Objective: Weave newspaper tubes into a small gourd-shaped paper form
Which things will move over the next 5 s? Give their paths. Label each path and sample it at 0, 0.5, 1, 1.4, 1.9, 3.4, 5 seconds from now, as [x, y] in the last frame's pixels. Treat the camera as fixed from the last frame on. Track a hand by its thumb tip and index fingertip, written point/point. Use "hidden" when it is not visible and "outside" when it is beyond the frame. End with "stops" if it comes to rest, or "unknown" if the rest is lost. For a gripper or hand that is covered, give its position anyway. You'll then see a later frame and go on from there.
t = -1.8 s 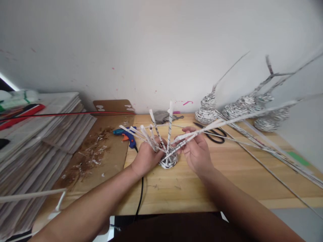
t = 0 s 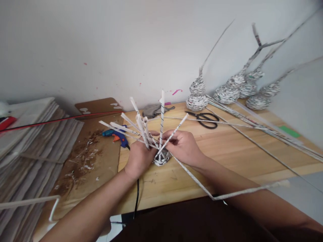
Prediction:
woven newspaper form with long spokes: [161, 155] [158, 150] [155, 144] [113, 156] [87, 172] [122, 142] [121, 144]
blue hot glue gun: [118, 135] [118, 135] [118, 135] [118, 135] [115, 133] [164, 126] [164, 127]
right hand: [161, 142]/[160, 142] [167, 133]/[165, 131] [163, 134]/[162, 132] [149, 148]/[148, 147] [114, 146]/[121, 140] [160, 135]/[156, 141] [159, 136]/[160, 143]

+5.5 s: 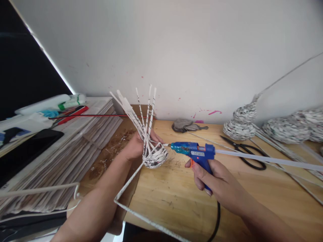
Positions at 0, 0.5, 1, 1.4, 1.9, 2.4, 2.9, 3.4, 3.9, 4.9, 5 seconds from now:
woven newspaper form with long spokes: [155, 155] [155, 156] [155, 156] [153, 155] [143, 148] [131, 149] [145, 152] [147, 150] [146, 152] [151, 157] [151, 157]
blue hot glue gun: [198, 153] [197, 154] [196, 158] [193, 161] [194, 144] [153, 141] hidden hidden hidden hidden hidden
long rolled newspaper tube: [255, 160] [255, 160] [255, 160] [255, 160] [255, 160] [255, 160] [258, 163] [247, 146] [241, 141] stops
left hand: [161, 147]/[156, 142] [161, 147]/[157, 143] [161, 147]/[157, 144] [159, 146]/[154, 142] [147, 135]/[142, 134] [131, 137]/[130, 134] [150, 141]/[146, 138] [154, 141]/[148, 138] [154, 142]/[148, 139] [159, 147]/[154, 143] [159, 146]/[155, 144]
right hand: [192, 162]/[190, 172] [191, 162]/[196, 174] [189, 167]/[198, 178] [190, 169]/[196, 172] [192, 166]/[188, 153] [144, 151]/[142, 147] [183, 135]/[187, 138] [184, 135]/[182, 136] [179, 140]/[177, 141] [177, 147]/[177, 149] [176, 147]/[176, 149]

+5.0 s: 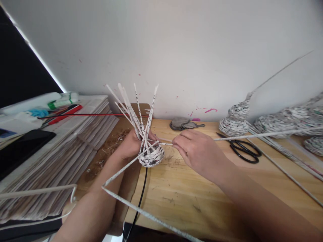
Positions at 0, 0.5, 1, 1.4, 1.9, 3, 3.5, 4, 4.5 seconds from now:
long rolled newspaper tube: [242, 136] [241, 136] [242, 137] [242, 137] [243, 136] [244, 136] [244, 136] [244, 137] [245, 149]
left hand: [159, 145]/[155, 142] [160, 146]/[157, 143] [160, 147]/[157, 143] [161, 146]/[159, 144] [161, 147]/[159, 144] [161, 146]/[158, 144] [161, 147]/[159, 144] stops
right hand: [177, 144]/[176, 146] [175, 146]/[176, 148] [174, 146]/[175, 149] [173, 146]/[174, 149] [173, 146]/[174, 150] [172, 147]/[174, 150] [171, 147]/[173, 150] [171, 148]/[173, 151] [172, 150]/[171, 144]

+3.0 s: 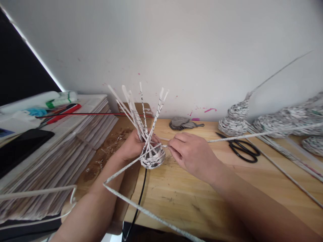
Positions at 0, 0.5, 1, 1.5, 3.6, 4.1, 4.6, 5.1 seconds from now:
woven newspaper form with long spokes: [152, 157] [153, 157] [153, 157] [155, 156] [162, 159] stops
long rolled newspaper tube: [242, 136] [242, 136] [242, 137] [243, 148] [241, 164] [244, 168] [247, 171] [242, 164]
left hand: [160, 145]/[157, 144] [160, 146]/[158, 144] [159, 147]/[158, 144] [160, 146]/[160, 145] [169, 152]/[164, 152] [168, 152]/[165, 151] [167, 154]/[165, 152] [167, 148]/[165, 148]
right hand: [171, 146]/[173, 150] [170, 146]/[172, 150] [170, 147]/[172, 150] [171, 150]/[170, 144] [173, 151]/[172, 153] [173, 146]/[174, 154] [168, 148]/[178, 156] [174, 145]/[177, 151]

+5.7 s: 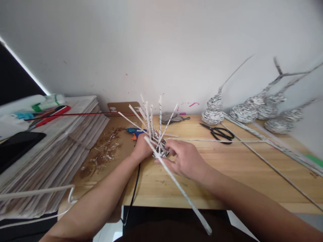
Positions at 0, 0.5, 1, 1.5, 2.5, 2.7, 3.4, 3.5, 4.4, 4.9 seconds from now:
woven newspaper form with long spokes: [160, 149] [157, 144] [162, 147] [161, 146] [164, 146] [165, 147] [166, 148] [166, 148] [166, 152] [164, 152]
long rolled newspaper tube: [219, 141] [213, 137] [212, 134] [210, 131] [210, 127] [210, 127] [212, 126] [212, 127] [208, 128] [206, 127]
left hand: [160, 140]/[159, 141] [156, 136]/[156, 135] [159, 139]/[161, 136] [158, 138]/[160, 136] [160, 139]/[161, 139] [161, 140]/[162, 140] [162, 142]/[164, 137] [162, 143]/[164, 138] [164, 145]/[163, 146] [162, 143]/[160, 145]
right hand: [156, 163]/[164, 152] [193, 178]/[183, 175] unknown

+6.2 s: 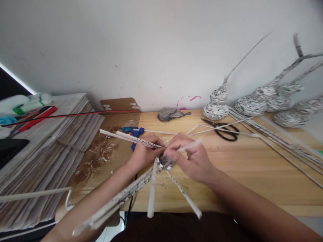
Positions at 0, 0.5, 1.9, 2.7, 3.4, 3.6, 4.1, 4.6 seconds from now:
woven newspaper form with long spokes: [166, 160] [167, 157] [169, 156] [170, 160] [173, 159] stops
long rolled newspaper tube: [215, 128] [214, 128] [243, 190] [248, 203] [257, 210] [257, 211] [259, 213] [254, 205]
left hand: [166, 147]/[162, 151] [167, 147]/[166, 149] [167, 146]/[170, 145] [169, 152]/[176, 144] [171, 152]/[176, 155] [171, 150]/[169, 145] [171, 147]/[170, 150] [170, 149]/[171, 150]
right hand: [165, 152]/[166, 156] [171, 146]/[177, 155] [173, 133]/[176, 136] [172, 138]/[170, 139] [172, 137]/[171, 137] [172, 138]/[169, 137] [172, 142]/[173, 142] [171, 141]/[174, 146]

